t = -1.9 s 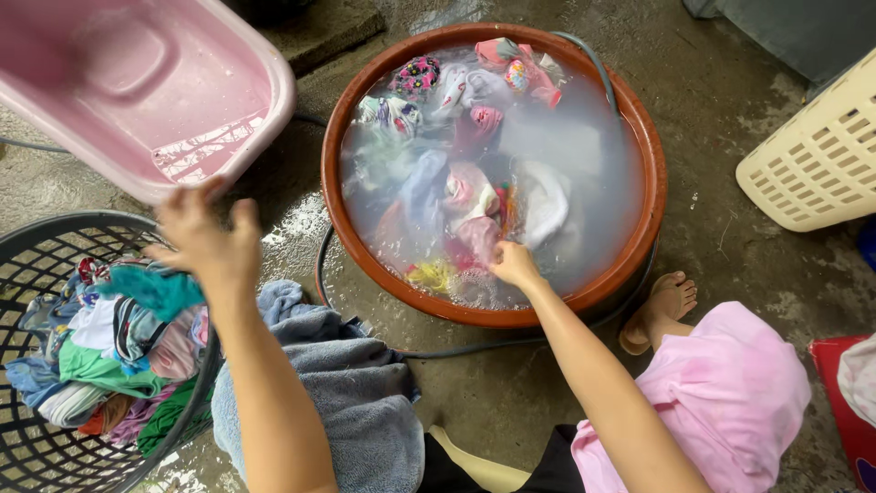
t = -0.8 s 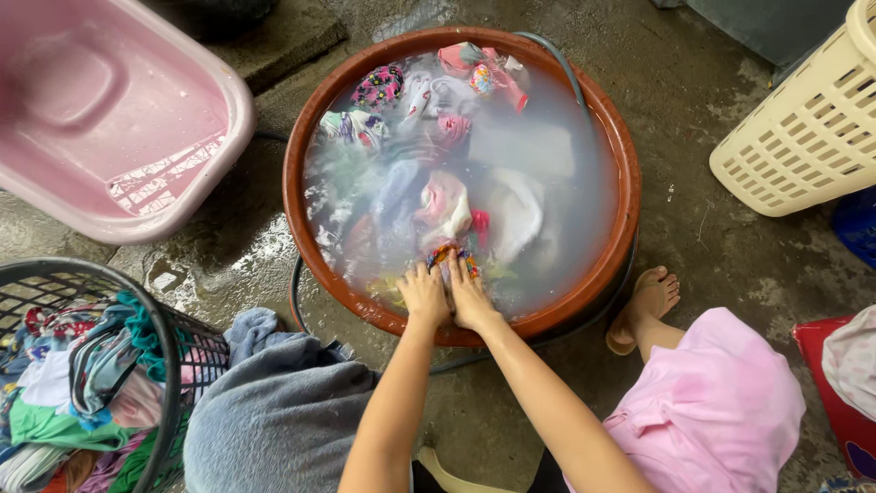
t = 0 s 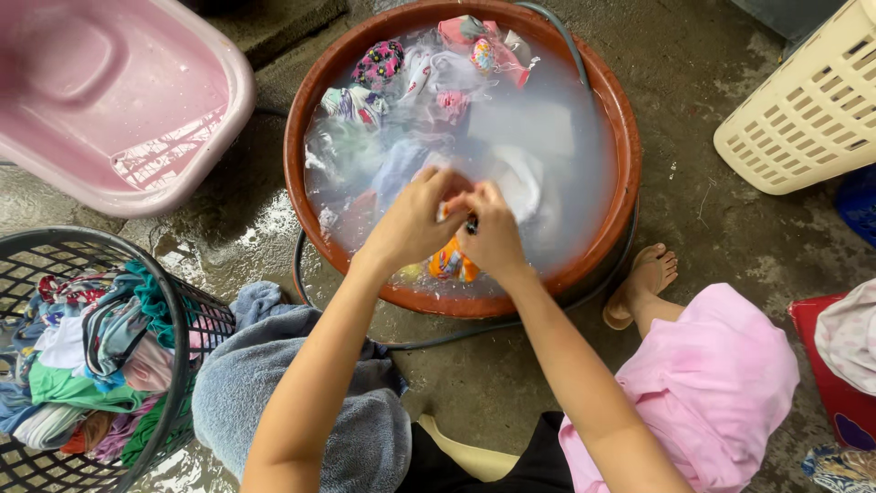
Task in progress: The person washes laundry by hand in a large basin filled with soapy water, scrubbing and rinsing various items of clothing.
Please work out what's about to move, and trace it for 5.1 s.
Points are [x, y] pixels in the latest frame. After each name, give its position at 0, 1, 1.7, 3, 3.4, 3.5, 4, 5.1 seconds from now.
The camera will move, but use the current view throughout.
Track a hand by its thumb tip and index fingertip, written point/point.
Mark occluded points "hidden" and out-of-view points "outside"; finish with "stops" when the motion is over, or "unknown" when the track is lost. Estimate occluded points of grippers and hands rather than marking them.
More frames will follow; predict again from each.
orange patterned cloth: [452, 255] [483, 266] [448, 251] [127, 312] stops
small yellow garment: [411, 271] [411, 271] [411, 271] [433, 205] [461, 255] [452, 267] [482, 291] [478, 282]
small hot pink garment: [479, 194] [479, 194] [479, 194] [479, 194] [479, 194] [468, 226] [448, 245] [455, 248]
left hand: [458, 215]/[463, 189] [490, 282]/[497, 253] [440, 225]/[457, 249] [394, 186]/[398, 188] [445, 243]/[450, 228] [442, 237]/[447, 222] [446, 266]/[435, 250] [456, 274]/[447, 244]
right hand: [458, 229]/[454, 207] [463, 248]/[453, 254] [464, 245]/[443, 246] [465, 189]/[460, 182] [474, 237]/[483, 209] [473, 252]/[480, 229] [465, 256]/[475, 259] [472, 254]/[472, 239]

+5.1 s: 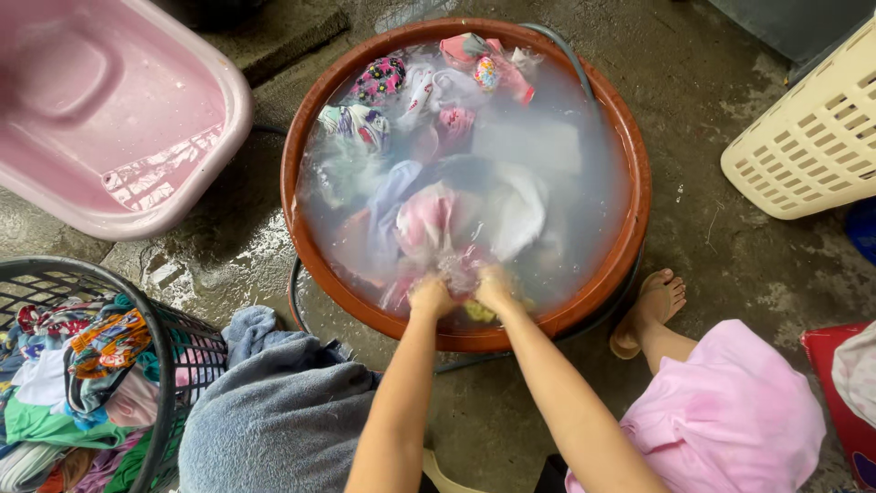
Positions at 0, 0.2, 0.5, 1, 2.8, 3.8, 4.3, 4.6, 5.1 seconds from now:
small yellow garment: [478, 310] [499, 296] [503, 326] hidden hidden hidden hidden hidden hidden
small hot pink garment: [454, 278] [455, 263] [465, 249] [444, 290] [398, 322] [177, 393] stops
light pink and white garment: [431, 220] [431, 220] [431, 220] [431, 220] [431, 220] [443, 248] [436, 265] [424, 251] [435, 260]
left hand: [455, 299]/[446, 266] [415, 265]/[418, 237] [456, 249]/[462, 226] [458, 321]/[433, 235] [439, 289]/[441, 275] [412, 246]/[404, 235] [369, 239]/[367, 215] [380, 290]/[388, 275] [426, 245]/[421, 224]
right hand: [472, 276]/[472, 261] [500, 247]/[495, 231] [459, 282]/[471, 193] [461, 289]/[451, 281] [394, 366]/[382, 355] [430, 205]/[441, 198] [486, 215]/[488, 203] [487, 268]/[471, 257] [448, 265]/[452, 259]

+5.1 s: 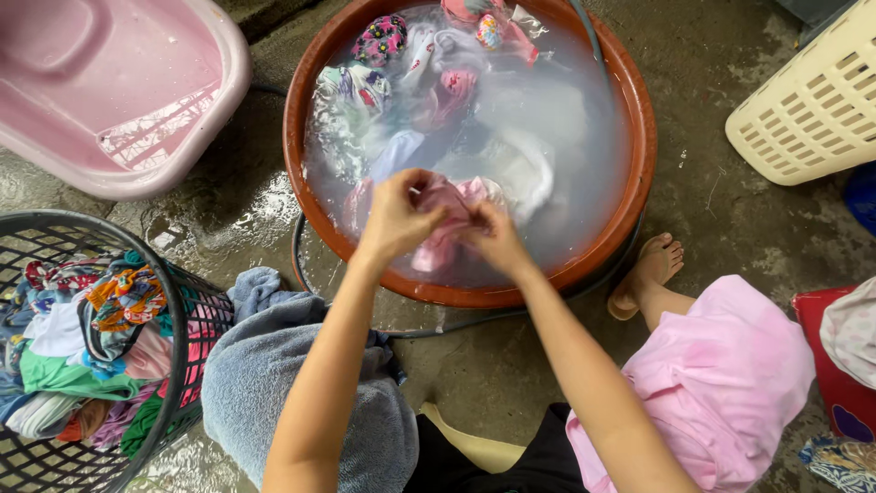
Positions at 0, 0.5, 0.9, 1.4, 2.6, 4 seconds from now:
light pink and white garment: [446, 219] [469, 214] [468, 222] [470, 234] [471, 248] [468, 262]
left hand: [439, 202]/[434, 182] [418, 194]/[431, 187] [428, 225]/[428, 196] [418, 222]/[425, 217] [455, 257]/[450, 235] [453, 256]/[460, 227]
right hand: [459, 226]/[462, 220] [510, 202]/[525, 202] [517, 230]/[497, 202] [523, 224]/[508, 200] [492, 243]/[492, 218] [498, 260]/[478, 255]

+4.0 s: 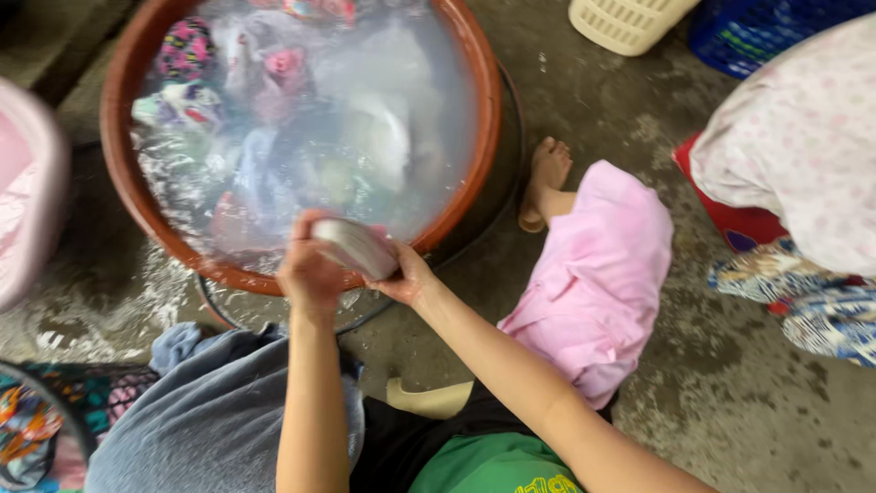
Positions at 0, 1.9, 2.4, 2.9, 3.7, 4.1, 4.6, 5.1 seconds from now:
light pink and white garment: [356, 246] hidden outside stops
cream garment with green print: [335, 181] [335, 181] [320, 212] [310, 202] [351, 217] [83, 64] [354, 212] [292, 203]
right hand: [385, 232]/[367, 235] [347, 240]/[332, 197] [308, 186]/[309, 185] [302, 149]/[309, 133] [400, 185]/[380, 168] [303, 17]/outside [360, 235]/[345, 208] [322, 176]/[316, 169]

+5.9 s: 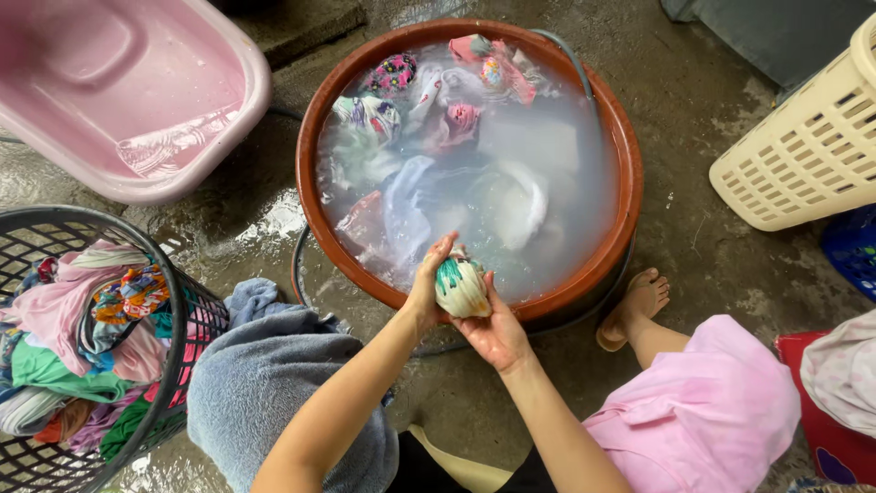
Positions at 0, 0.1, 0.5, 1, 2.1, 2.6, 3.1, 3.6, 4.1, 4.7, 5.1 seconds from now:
cream garment with green print: [461, 286] [460, 293] [463, 301] [465, 384] [105, 313] stops
pale blue garment: [407, 208] [407, 208] [407, 208] [407, 208] [450, 168] [458, 245] [447, 235] [446, 245] [478, 164] [539, 214] [539, 214]
pale lavender-white shirt: [434, 274] [434, 274] [434, 274] [434, 274] [434, 274] hidden hidden hidden hidden [471, 263] [446, 182]
left hand: [448, 242]/[450, 239] [455, 241]/[461, 248] [446, 264]/[460, 272] [494, 347]/[494, 343] [413, 209]/[404, 186] [428, 264]/[430, 256] [376, 236]/[395, 213] [437, 271]/[435, 249] [436, 178]/[452, 151] [471, 249]/[466, 248] [391, 126]/[382, 100]
right hand: [493, 276]/[468, 272] [493, 278]/[461, 277] [472, 281]/[477, 297] [435, 411]/[436, 405] [470, 105]/[473, 120] [478, 228]/[483, 220] [522, 211]/[515, 208] [466, 274]/[459, 240] [559, 161]/[554, 124] [488, 265]/[480, 249] [526, 209]/[520, 211]

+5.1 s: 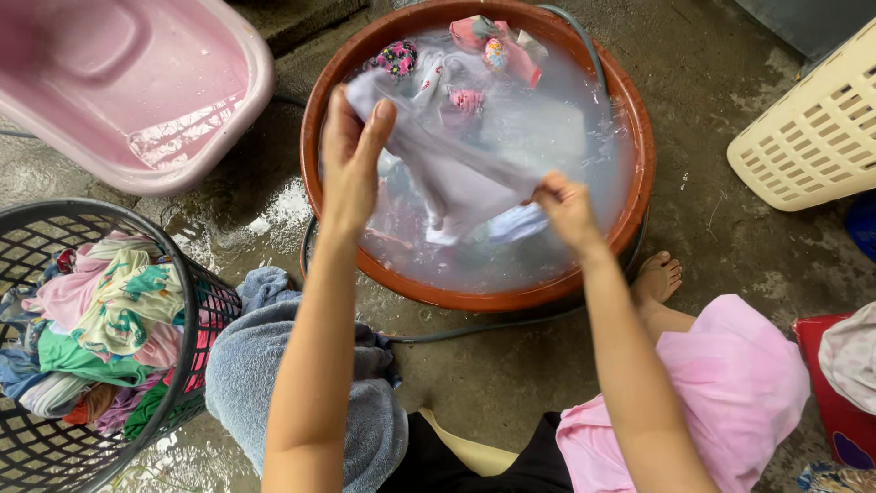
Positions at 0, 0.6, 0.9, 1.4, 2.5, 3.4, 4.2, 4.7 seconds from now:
pale blue garment: [517, 222] [517, 222] [541, 209] [506, 171] [460, 280] [437, 312] [455, 311] hidden
pale lavender-white shirt: [445, 167] [460, 202] [456, 205] [468, 218] [493, 210] [480, 246] [476, 318] hidden
left hand: [386, 110]/[376, 84] [443, 225]/[449, 219] [434, 247]/[441, 241] [441, 228]/[439, 183] [493, 177]/[504, 156] [476, 265]/[475, 219] [486, 280]/[491, 296] [513, 343]/[502, 355]
right hand: [531, 193]/[525, 195] [493, 226]/[497, 217] [512, 245]/[509, 233] [513, 243]/[496, 190] [499, 227]/[525, 133] [545, 248]/[528, 251] [447, 334]/[459, 344] [456, 401]/[456, 392]

